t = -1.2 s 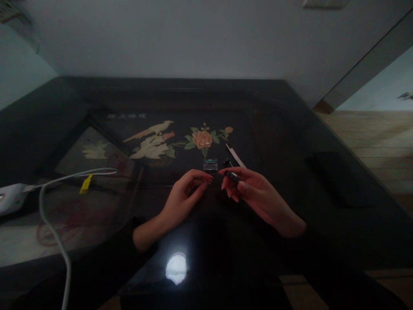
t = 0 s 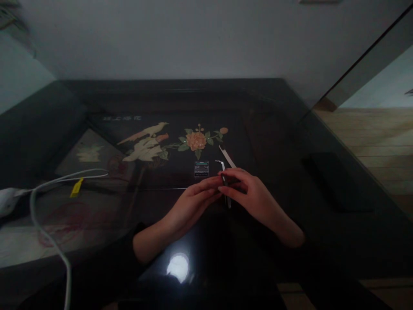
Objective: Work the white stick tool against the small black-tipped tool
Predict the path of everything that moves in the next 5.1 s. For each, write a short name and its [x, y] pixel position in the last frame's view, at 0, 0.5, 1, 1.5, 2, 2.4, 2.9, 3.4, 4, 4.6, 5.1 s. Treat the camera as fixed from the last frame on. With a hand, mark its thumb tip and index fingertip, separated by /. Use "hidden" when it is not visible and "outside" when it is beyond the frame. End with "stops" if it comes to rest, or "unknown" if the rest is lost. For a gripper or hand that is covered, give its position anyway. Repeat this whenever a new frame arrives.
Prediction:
silver and black razor handle: [226, 183] [213, 198] [203, 187] [208, 183] stops
black razor cartridge: hidden [219, 191] [225, 179] [228, 175] [228, 177] [227, 176] [227, 176] [226, 178] stops
left hand: [217, 190]/[223, 180] [210, 194]/[220, 202] [203, 187]/[210, 189] [207, 191]/[208, 187] [208, 190]/[210, 186] [206, 190]/[209, 185] [206, 190]/[212, 186] [205, 193]/[212, 186] [205, 192]/[213, 182] stops
right hand: [219, 188]/[217, 176] [216, 202]/[208, 182] [223, 192]/[218, 172] [222, 186]/[223, 168] [220, 190]/[221, 169] [219, 190]/[221, 168] [218, 189]/[220, 169] stops

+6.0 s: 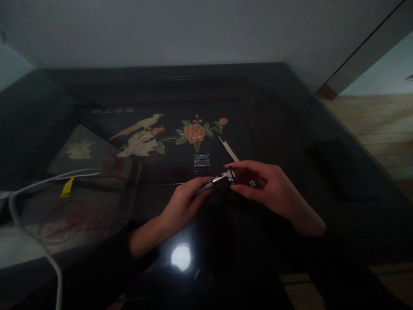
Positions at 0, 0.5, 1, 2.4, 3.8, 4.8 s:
silver and black razor handle: [214, 182] [213, 183] [214, 185] [203, 170] stops
black razor cartridge: [233, 175] [231, 174] [233, 179] [219, 155] stops
white stick tool: [234, 158] [234, 158] [234, 158] [236, 157] [219, 160] [218, 162]
left hand: [210, 190]/[217, 182] [210, 191]/[218, 184] [211, 195]/[218, 189] [207, 179]/[209, 175] [208, 180]/[211, 178] [211, 180]/[212, 177]
right hand: [229, 188]/[223, 169] [229, 188]/[222, 167] [230, 194]/[220, 168] [244, 169]/[244, 165] [223, 177]/[220, 173] [218, 178]/[217, 175]

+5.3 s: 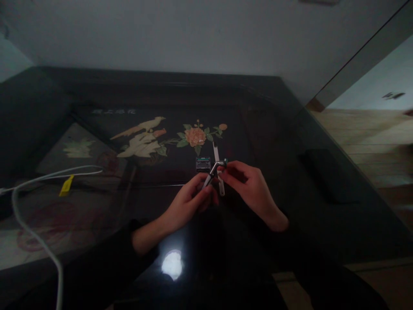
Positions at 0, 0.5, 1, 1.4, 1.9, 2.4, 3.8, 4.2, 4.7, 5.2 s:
silver and black razor handle: [210, 177] [217, 181] [243, 168] [238, 169] [238, 171] [239, 173] hidden [230, 163] stops
black razor cartridge: [224, 163] [235, 167] [247, 145] [235, 148] [234, 151] [232, 152] hidden [229, 152] stops
razor cartridge with green strip: [203, 161] [203, 161] [203, 161] [203, 161] [203, 161] [203, 161] [203, 162] [202, 177] [200, 181] [201, 181]
clear plastic cartridge case: [203, 164] [203, 164] [203, 164] [203, 164] [203, 164] [203, 164] [203, 165] [202, 181] [199, 185] [201, 185]
left hand: [215, 186]/[217, 184] [215, 190]/[220, 192] [211, 181]/[216, 183] [212, 182]/[217, 184] [213, 184]/[217, 186] [213, 184]/[217, 185] [201, 175]/[202, 156] [201, 193]/[203, 171] stops
right hand: [219, 174]/[218, 173] [217, 178]/[221, 177] [240, 157]/[240, 161] [235, 158]/[236, 163] [235, 161]/[238, 165] [236, 161]/[239, 166] [212, 164]/[207, 164] [210, 173]/[205, 174] [208, 177]/[205, 178] [205, 176]/[204, 178]

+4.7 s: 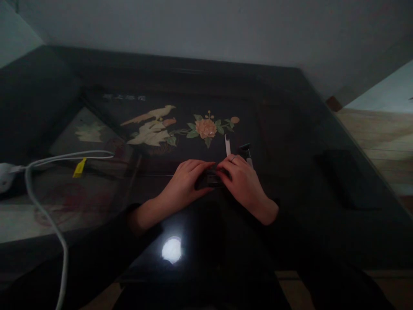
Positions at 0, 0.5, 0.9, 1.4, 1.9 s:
razor cartridge with green strip: [212, 175] [213, 175] [215, 178] [220, 186] [215, 187]
left hand: [211, 189]/[215, 166] [212, 189]/[215, 166] [211, 181]/[213, 173] [215, 189]/[209, 187] [218, 194]/[210, 191]
right hand: [219, 171]/[216, 171] [217, 170]/[215, 171] [214, 177]/[220, 181] [218, 178]/[219, 183] [213, 189]/[214, 186]

